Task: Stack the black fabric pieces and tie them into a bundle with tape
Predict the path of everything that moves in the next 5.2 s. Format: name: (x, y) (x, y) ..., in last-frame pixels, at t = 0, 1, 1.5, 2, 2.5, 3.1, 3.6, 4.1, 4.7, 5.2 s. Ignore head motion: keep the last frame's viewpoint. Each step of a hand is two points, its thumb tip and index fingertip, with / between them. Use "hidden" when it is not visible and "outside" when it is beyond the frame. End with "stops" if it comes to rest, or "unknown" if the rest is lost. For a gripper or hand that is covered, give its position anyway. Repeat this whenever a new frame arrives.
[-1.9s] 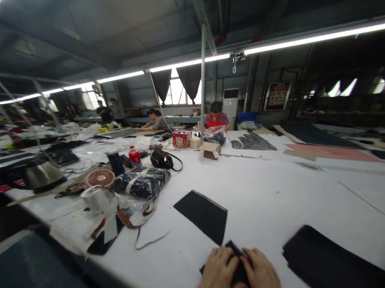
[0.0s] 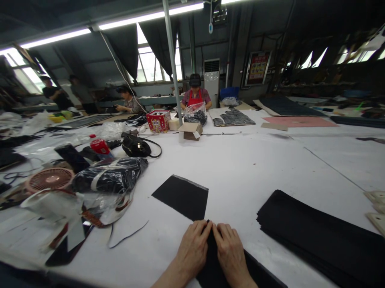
black fabric piece: (218, 264) hidden hidden (204, 252) (218, 278) (220, 273) (222, 273) (226, 278) stops

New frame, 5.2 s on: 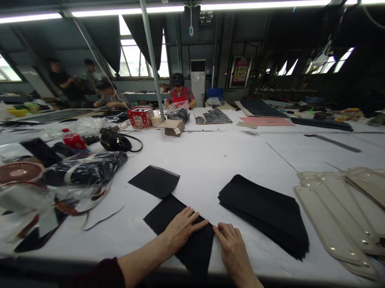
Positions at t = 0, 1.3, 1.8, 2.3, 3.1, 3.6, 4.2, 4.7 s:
black fabric piece: (185, 236) hidden (252, 201) (254, 194) (247, 194) stops
black fabric piece: (155, 181) (155, 181) (155, 181) (152, 180) (156, 184) (163, 200) (175, 226) (182, 228)
black fabric piece: hidden hidden hidden hidden (162, 208) (160, 184) (157, 180) (157, 180)

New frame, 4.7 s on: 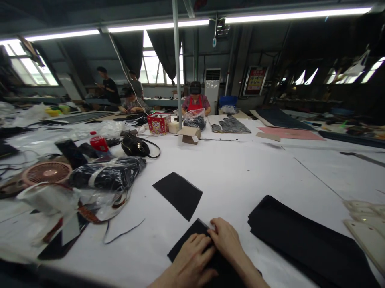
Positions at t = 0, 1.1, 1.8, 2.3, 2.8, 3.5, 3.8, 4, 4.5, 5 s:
black fabric piece: (214, 260) (200, 255) (198, 253) (198, 251) (198, 252) (201, 257) (204, 258) (205, 260) (209, 263) (214, 269)
left hand: (219, 280)/(221, 253) (202, 243)/(202, 230) (197, 234)/(201, 220) (196, 233)/(201, 219) (195, 232)/(198, 217) (194, 228)/(200, 218) (196, 233)/(203, 220) (196, 234)/(205, 223) (202, 238)/(211, 227) (208, 243)/(219, 234)
right hand: (212, 229)/(210, 224) (205, 226)/(203, 222) (204, 231)/(198, 221) (204, 231)/(197, 220) (205, 230)/(198, 219) (209, 232)/(200, 222) (213, 236)/(204, 225) (216, 239)/(206, 227) (225, 246)/(215, 235) (235, 254)/(224, 244)

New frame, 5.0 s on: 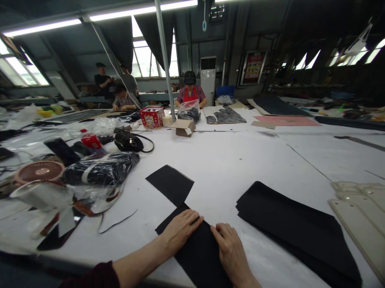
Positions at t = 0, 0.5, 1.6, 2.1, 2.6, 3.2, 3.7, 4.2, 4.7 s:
black fabric piece: (199, 250) (197, 250) (193, 248) (202, 236) (229, 229) (282, 209) stops
black fabric piece: (171, 184) (171, 184) (171, 184) (171, 184) (171, 184) (192, 213) (195, 227) (193, 230) (186, 234)
left hand: (195, 228)/(206, 219) (202, 233)/(214, 225) (210, 244)/(228, 238) (197, 225)/(202, 224) (205, 214)/(206, 199) (201, 238)/(204, 228) (192, 227)/(188, 217) (184, 225)/(185, 215) (177, 213)/(184, 203)
right hand: (220, 236)/(210, 228) (227, 243)/(217, 234) (251, 264)/(239, 254) (220, 241)/(228, 243) (274, 236)/(258, 223) (213, 219)/(207, 213) (202, 205)/(199, 204) (191, 204)/(188, 199) (187, 207)/(181, 203)

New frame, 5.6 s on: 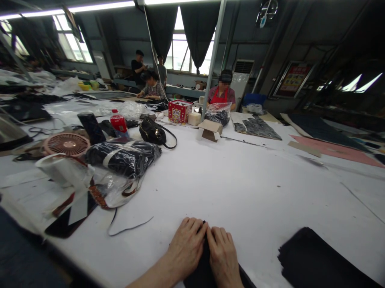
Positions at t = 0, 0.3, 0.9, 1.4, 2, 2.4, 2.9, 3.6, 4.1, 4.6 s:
black fabric piece: (205, 270) (203, 271) (205, 279) (208, 280) (214, 281) (214, 287) outside outside outside outside
left hand: (202, 240)/(211, 226) (201, 232)/(211, 217) (203, 236)/(209, 224) (202, 244)/(212, 226) (205, 248)/(217, 231) (209, 248)/(218, 234) (217, 260)/(227, 248) (228, 282)/(244, 272) outside/(247, 280) outside
right hand: (214, 239)/(205, 227) (210, 237)/(204, 228) (217, 243)/(208, 228) (221, 251)/(212, 234) (232, 265)/(221, 250) (242, 279)/(229, 262) outside/(238, 278) outside outside outside

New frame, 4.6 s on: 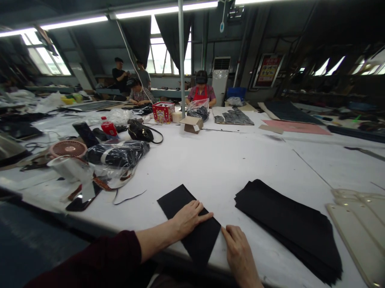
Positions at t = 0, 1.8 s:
black fabric piece: (191, 224) (264, 224)
left hand: (201, 219)/(214, 214) (246, 202)/(246, 202)
right hand: (231, 239)/(220, 230) (284, 222)/(272, 219)

